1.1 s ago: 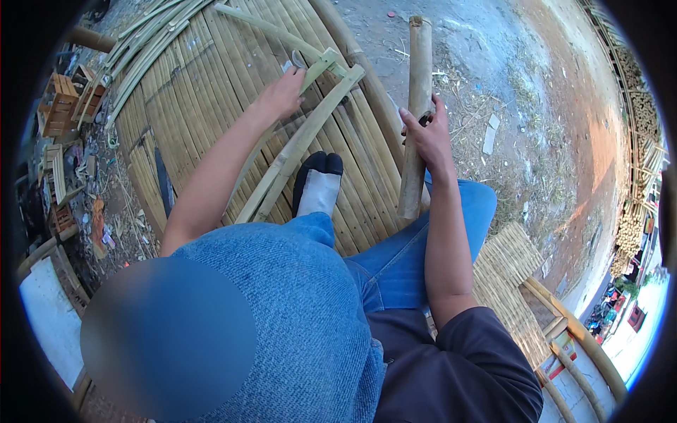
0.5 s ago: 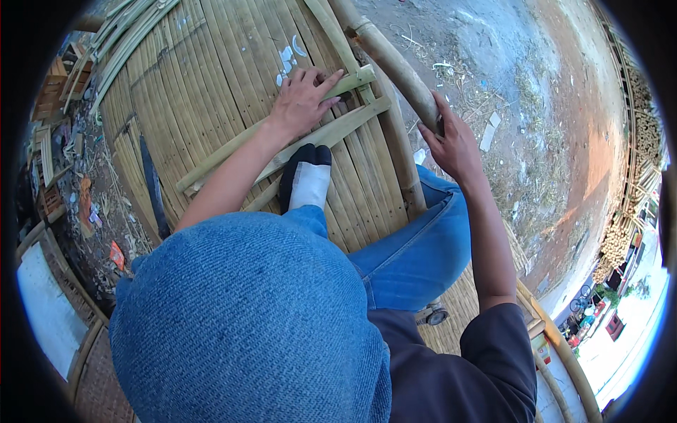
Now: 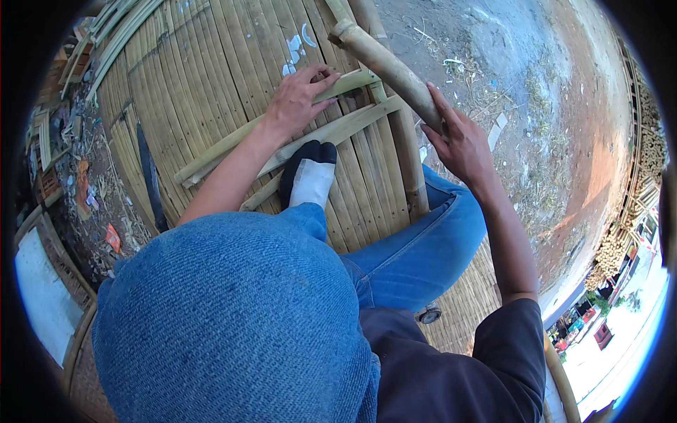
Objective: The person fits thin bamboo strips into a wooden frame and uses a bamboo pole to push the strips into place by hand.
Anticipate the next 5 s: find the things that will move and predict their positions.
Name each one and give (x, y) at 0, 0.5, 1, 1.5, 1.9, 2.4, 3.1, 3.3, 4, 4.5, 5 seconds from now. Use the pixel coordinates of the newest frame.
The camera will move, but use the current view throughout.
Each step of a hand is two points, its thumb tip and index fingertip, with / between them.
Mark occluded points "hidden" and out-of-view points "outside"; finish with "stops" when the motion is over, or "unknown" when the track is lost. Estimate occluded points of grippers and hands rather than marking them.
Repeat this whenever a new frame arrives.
thick bamboo pole: (398, 76) (397, 71) (395, 78) (408, 73) (417, 81) (418, 81) (419, 86) (419, 93) (419, 98) (430, 96) (434, 100)
right hand: (427, 134)/(427, 91) (428, 130)/(428, 85) (429, 130)/(428, 83) (441, 130)/(440, 84) (459, 131)/(449, 89) (458, 134)/(448, 97) (460, 142)/(449, 99) (459, 148)/(450, 104) (454, 160)/(451, 115) (450, 163)/(462, 118) (445, 171)/(446, 127)

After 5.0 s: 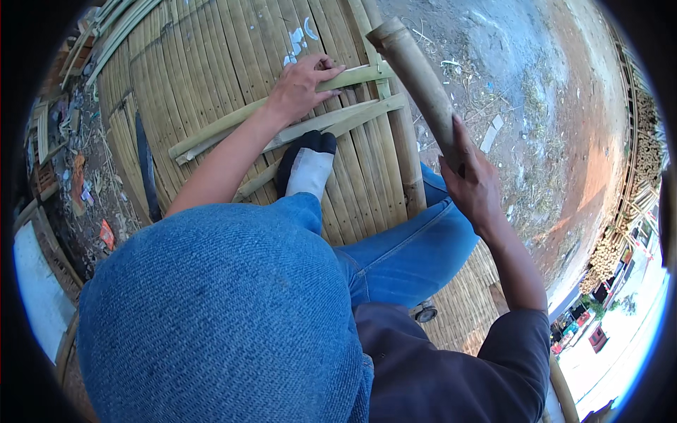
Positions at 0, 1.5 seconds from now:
thick bamboo pole: (429, 95) (479, 156)
left hand: (335, 94)/(345, 69) (334, 114)/(336, 88)
right hand: (440, 166)/(442, 120) (464, 186)/(492, 148)

